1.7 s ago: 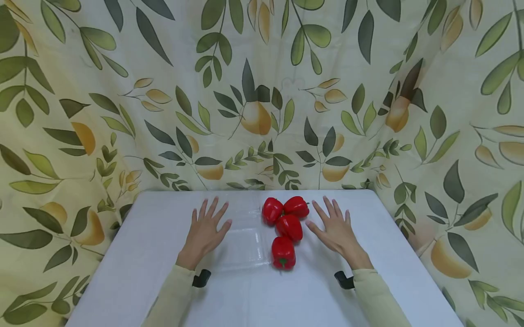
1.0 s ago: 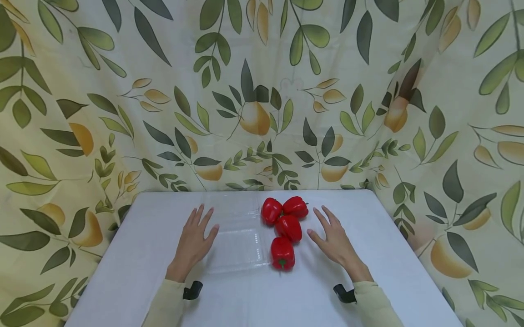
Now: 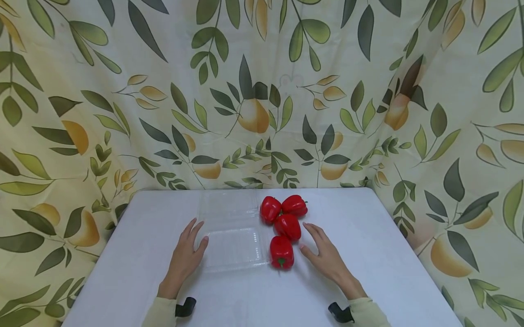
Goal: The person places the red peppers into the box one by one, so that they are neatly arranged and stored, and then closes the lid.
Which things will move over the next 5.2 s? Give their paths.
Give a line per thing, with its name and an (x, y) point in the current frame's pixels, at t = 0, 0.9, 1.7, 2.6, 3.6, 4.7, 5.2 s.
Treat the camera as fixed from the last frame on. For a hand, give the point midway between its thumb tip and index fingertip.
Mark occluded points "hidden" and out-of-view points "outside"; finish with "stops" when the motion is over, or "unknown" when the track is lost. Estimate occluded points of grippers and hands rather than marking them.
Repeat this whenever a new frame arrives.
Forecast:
red bell pepper: (282, 253) (282, 253) (282, 253) (282, 254) (293, 244) (285, 236) (268, 236)
left hand: (215, 229) (212, 238) (209, 241) stops
right hand: (310, 235) (298, 245) (293, 247) (294, 248) (305, 238) (297, 232) (281, 232)

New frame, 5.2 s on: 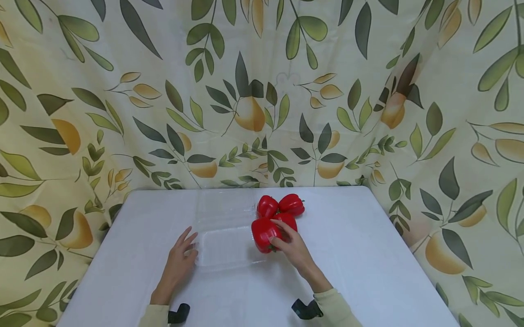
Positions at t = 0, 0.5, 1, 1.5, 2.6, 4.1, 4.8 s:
red bell pepper: (265, 235) (253, 237) (242, 238) (234, 239) (221, 232) (213, 234) (212, 234)
right hand: (278, 231) (266, 235) (255, 237) (246, 236) (234, 229) (228, 227) (228, 224)

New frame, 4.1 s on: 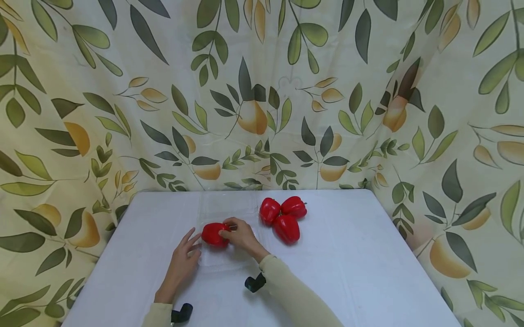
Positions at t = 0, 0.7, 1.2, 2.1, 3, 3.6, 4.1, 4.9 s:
right hand: (231, 228) (231, 225) (232, 225) (240, 216) (249, 207) (265, 211) (281, 212) (299, 212)

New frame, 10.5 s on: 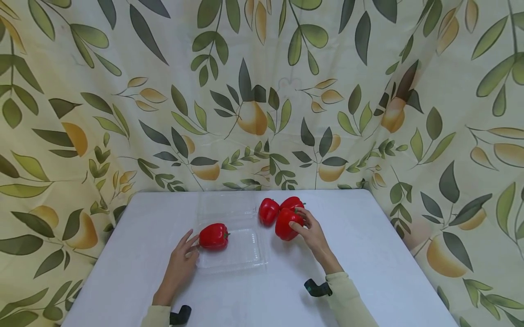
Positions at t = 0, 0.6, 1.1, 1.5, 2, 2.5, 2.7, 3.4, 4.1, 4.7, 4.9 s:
red bell pepper: (288, 224) (282, 223) (272, 224) (267, 226) (261, 228) (257, 229) (256, 228) (251, 230) (248, 232) (246, 229) (245, 229)
right hand: (301, 216) (295, 216) (285, 220) (280, 221) (276, 221) (271, 223) (269, 224) (264, 226) (262, 226) stops

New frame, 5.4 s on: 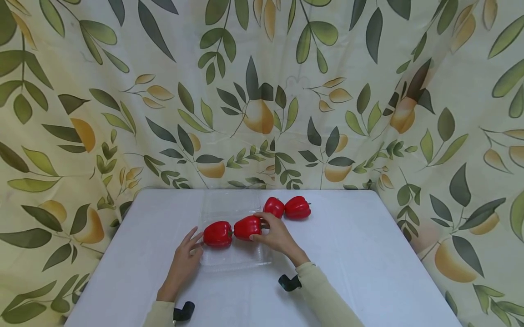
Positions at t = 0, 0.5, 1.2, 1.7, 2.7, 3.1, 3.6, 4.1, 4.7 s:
right hand: (262, 226) (260, 225) (262, 226) (263, 226) (276, 215) (287, 210) (304, 204) (313, 205) (319, 206)

